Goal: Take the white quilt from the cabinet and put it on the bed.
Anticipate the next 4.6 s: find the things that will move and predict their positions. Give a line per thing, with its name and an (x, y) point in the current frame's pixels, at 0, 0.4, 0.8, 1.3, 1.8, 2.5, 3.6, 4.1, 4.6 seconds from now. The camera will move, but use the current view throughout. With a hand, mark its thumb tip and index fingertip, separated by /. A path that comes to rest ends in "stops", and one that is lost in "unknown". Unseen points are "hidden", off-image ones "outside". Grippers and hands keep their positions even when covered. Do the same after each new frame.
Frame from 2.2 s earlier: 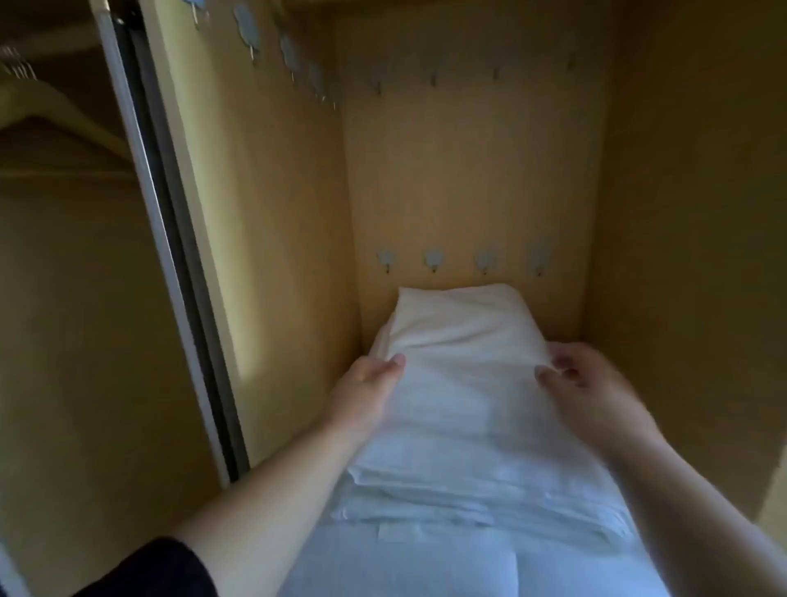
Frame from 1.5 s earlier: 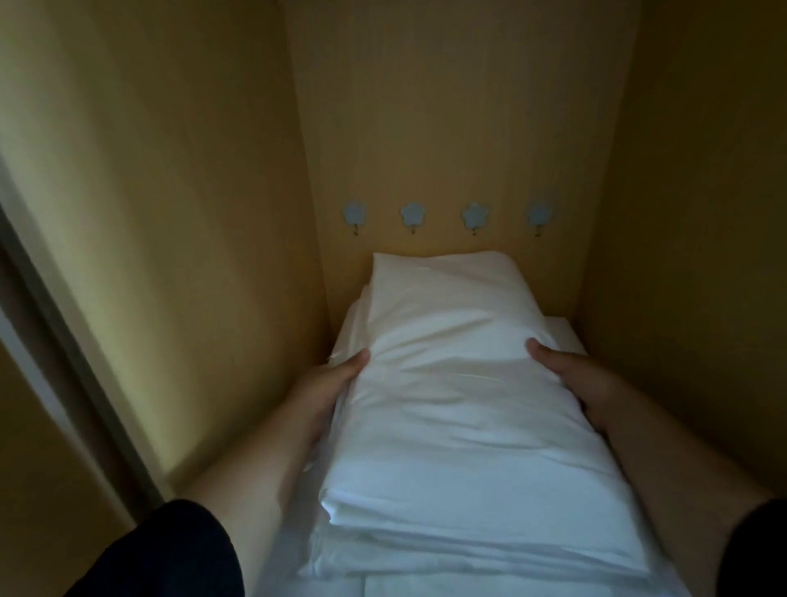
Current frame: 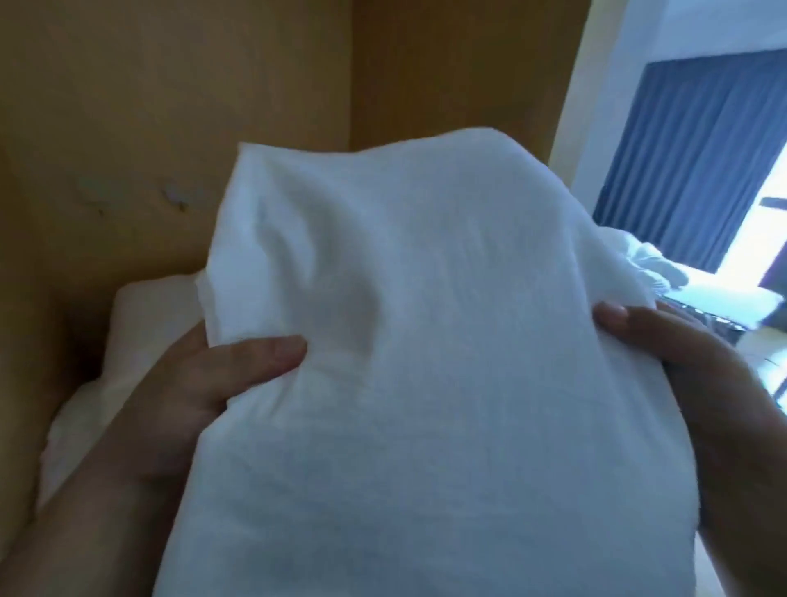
folded white bed linen: hidden outside outside outside (716, 346) (525, 295) (400, 237) (367, 231) (371, 237)

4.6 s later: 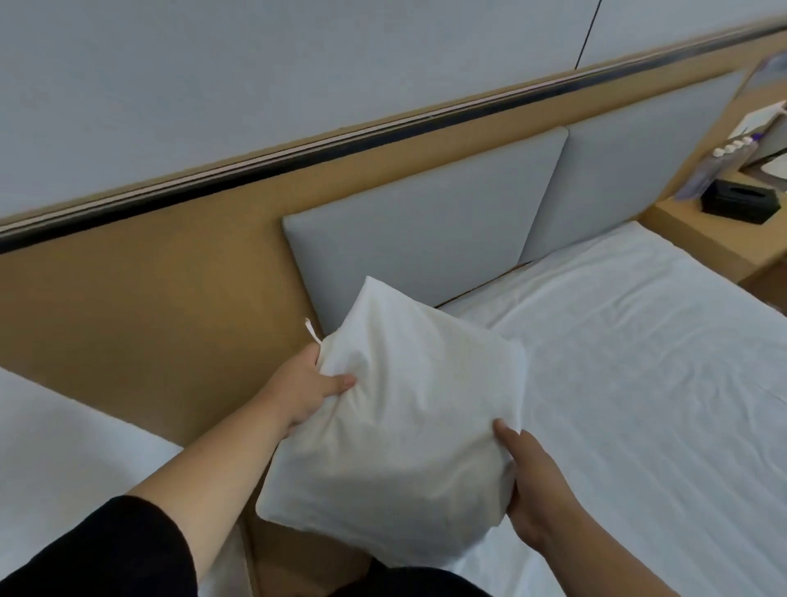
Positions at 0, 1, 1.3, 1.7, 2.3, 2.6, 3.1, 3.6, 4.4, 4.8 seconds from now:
folded white bed linen: (406, 425) (520, 321) (520, 321) (520, 321) hidden hidden hidden hidden hidden hidden
left hand: (358, 375)/(343, 356) (475, 310)/(474, 308) (516, 343)/(521, 342) outside unknown
right hand: (494, 422)/(485, 423) (574, 363)/(586, 363) (577, 437)/(594, 442) outside unknown

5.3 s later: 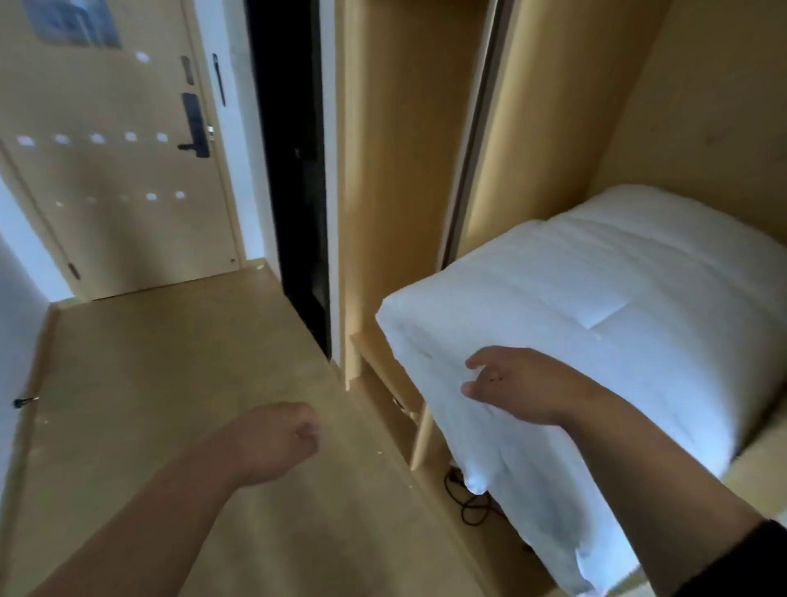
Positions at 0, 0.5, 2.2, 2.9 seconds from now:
white stitched quilt: (590, 326) (590, 326) (514, 355) (519, 330)
left hand: (322, 439)/(312, 445) (468, 271)/(457, 275) (432, 340)/(431, 340) (466, 311)/(451, 314)
right hand: (460, 383)/(463, 363) (676, 330)/(690, 334) (679, 456)/(688, 472) (566, 382)/(592, 384)

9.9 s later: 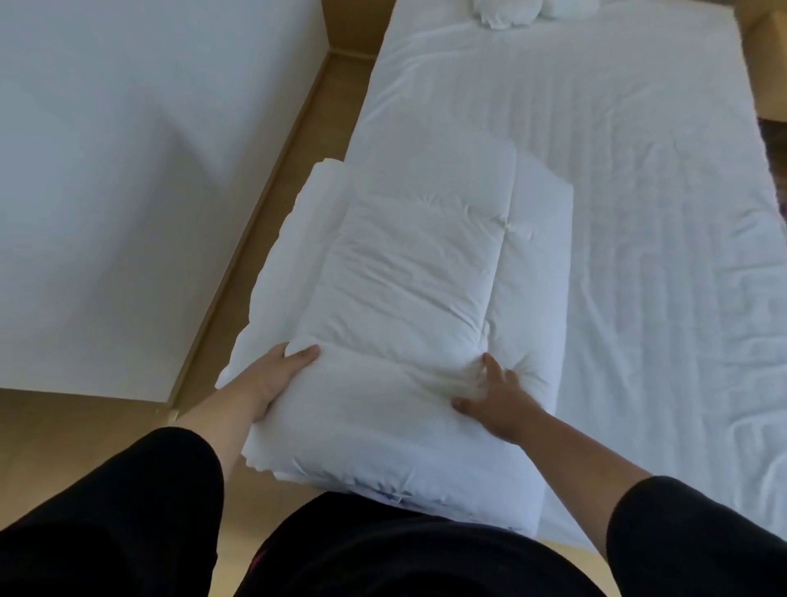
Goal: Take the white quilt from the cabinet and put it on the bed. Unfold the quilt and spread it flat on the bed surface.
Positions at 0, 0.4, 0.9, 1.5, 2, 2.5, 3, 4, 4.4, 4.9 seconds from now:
white stitched quilt: (412, 326) (470, 336) (658, 412) (655, 372) (780, 399) outside (525, 332) stops
left hand: (321, 341)/(310, 345) (495, 393)/(496, 361) outside (748, 470)/(674, 434) outside outside outside outside (129, 515)/(143, 516) (184, 334)/(192, 334)
right hand: (449, 399)/(487, 350) (545, 386)/(578, 362) outside outside outside outside outside (414, 537)/(409, 486) (274, 411)/(270, 383) (245, 307)/(267, 282)

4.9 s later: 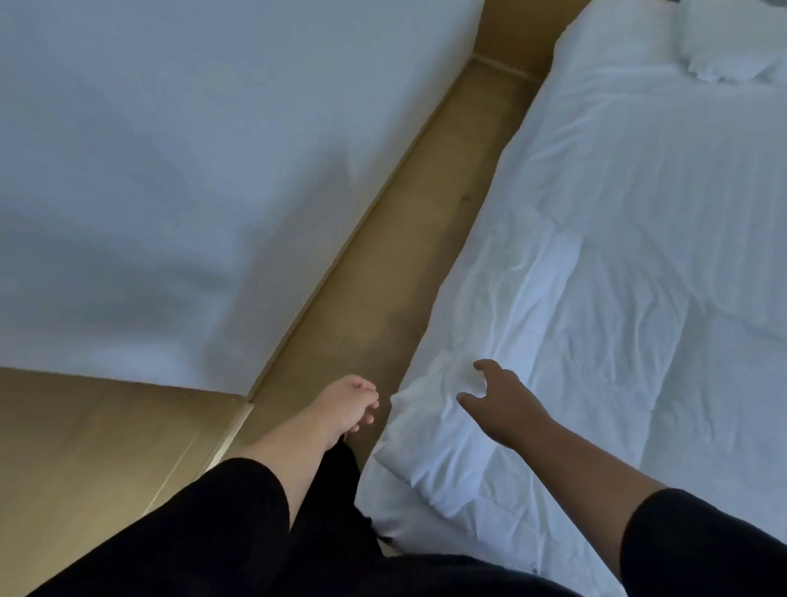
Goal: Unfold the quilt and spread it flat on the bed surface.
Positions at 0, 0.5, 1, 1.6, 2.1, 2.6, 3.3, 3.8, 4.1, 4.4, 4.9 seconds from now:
white stitched quilt: (627, 406) (591, 395) (600, 453) (563, 478) (613, 556) outside outside outside outside outside outside
left hand: (371, 395)/(377, 394) (444, 388)/(432, 389) (399, 479)/(402, 472) (383, 544)/(367, 510) outside/(390, 561) (492, 552)/(532, 443) (654, 261)/(667, 266) (668, 172)/(685, 155) (743, 82)/(753, 71) (715, 79)/(722, 65) outside
right hand: (460, 391)/(476, 359) (456, 377)/(501, 354) (475, 401)/(474, 401) (414, 585)/(417, 590) outside outside (778, 381)/(747, 406) outside/(773, 364) outside outside outside

